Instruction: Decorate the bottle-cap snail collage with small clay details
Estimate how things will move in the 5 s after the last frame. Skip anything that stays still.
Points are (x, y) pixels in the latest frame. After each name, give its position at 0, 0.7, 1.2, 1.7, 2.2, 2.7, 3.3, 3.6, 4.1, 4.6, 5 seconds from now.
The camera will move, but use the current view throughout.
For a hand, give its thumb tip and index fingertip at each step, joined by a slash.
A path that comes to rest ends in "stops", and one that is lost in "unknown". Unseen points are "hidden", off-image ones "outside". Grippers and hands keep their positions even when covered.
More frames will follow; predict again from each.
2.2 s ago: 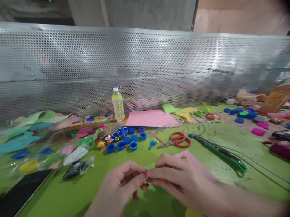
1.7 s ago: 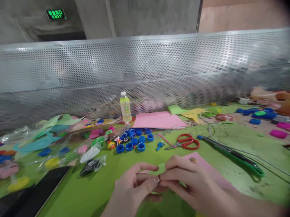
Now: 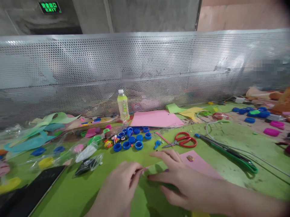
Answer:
left hand: (141, 170)/(145, 174) (141, 174)/(146, 179) (142, 175)/(148, 178) (142, 176)/(148, 181) (143, 176)/(149, 182) (143, 177)/(148, 183) (143, 176)/(148, 182) (143, 177)/(149, 182) (144, 175)/(149, 179) stops
right hand: (163, 188)/(152, 187) (162, 192)/(148, 188) (164, 191)/(150, 189) (166, 190)/(151, 194) (166, 195)/(151, 195) (164, 193)/(150, 192) (165, 193)/(150, 192) (165, 189)/(149, 190) (156, 201)/(147, 215) outside outside

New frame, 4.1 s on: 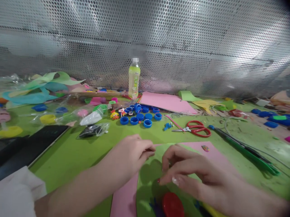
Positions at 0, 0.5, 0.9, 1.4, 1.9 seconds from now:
right hand: (171, 177)/(158, 188) (170, 204)/outside (170, 207)/outside (172, 205)/outside (184, 139)/(177, 137)

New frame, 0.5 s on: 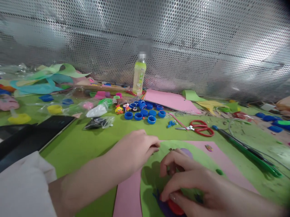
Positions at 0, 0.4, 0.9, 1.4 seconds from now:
right hand: (174, 194)/(164, 209) (174, 197)/(164, 211) (176, 195)/(165, 210) (189, 135)/(181, 133)

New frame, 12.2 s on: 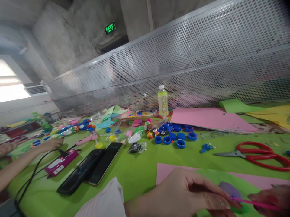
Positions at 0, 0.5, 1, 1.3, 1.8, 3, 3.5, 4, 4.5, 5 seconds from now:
pink plastic clay sculpting tool: hidden hidden outside outside hidden (249, 170) stops
tiny blue clay piece: (232, 198) (228, 194) (223, 191) (220, 189) hidden hidden hidden hidden hidden hidden
left hand: (234, 210)/(239, 209) outside/(242, 208) (235, 198)/(233, 203) (224, 184)/(222, 194) (219, 175)/(215, 184) (246, 199)/(239, 207) (221, 176)/(220, 185) (217, 176)/(219, 183) (222, 183)/(223, 195) (222, 182)/(221, 195)

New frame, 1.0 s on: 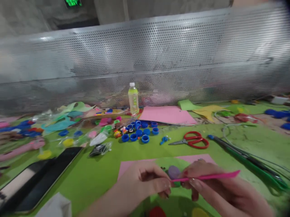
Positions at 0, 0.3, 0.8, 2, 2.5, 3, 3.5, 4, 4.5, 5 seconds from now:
pink plastic clay sculpting tool: (206, 177) (202, 169) hidden (188, 156) stops
left hand: (173, 184)/(172, 188) (168, 173)/(167, 183) (165, 166)/(162, 175) (181, 182)/(176, 190) (168, 167)/(168, 174) (167, 167)/(168, 172) (169, 172)/(169, 182) (170, 171)/(168, 182) (168, 168)/(165, 176) (163, 163)/(161, 171)
right hand: (193, 183)/(187, 179) (192, 172)/(187, 170) (189, 153)/(186, 156) (182, 183)/(174, 187) (186, 179)/(182, 182) (186, 187)/(184, 194) (193, 200)/(188, 209) (195, 167)/(194, 171) (206, 182)/(196, 180) (225, 185)/(188, 168)

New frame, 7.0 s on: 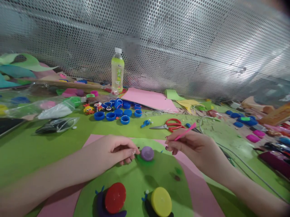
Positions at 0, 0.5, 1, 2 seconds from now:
left hand: (142, 147)/(142, 150) (135, 151)/(138, 158) (135, 151)/(138, 158) (135, 148)/(141, 145)
right hand: (171, 141)/(167, 143) (167, 143)/(164, 146) (167, 144)/(164, 147) (169, 147)/(167, 150)

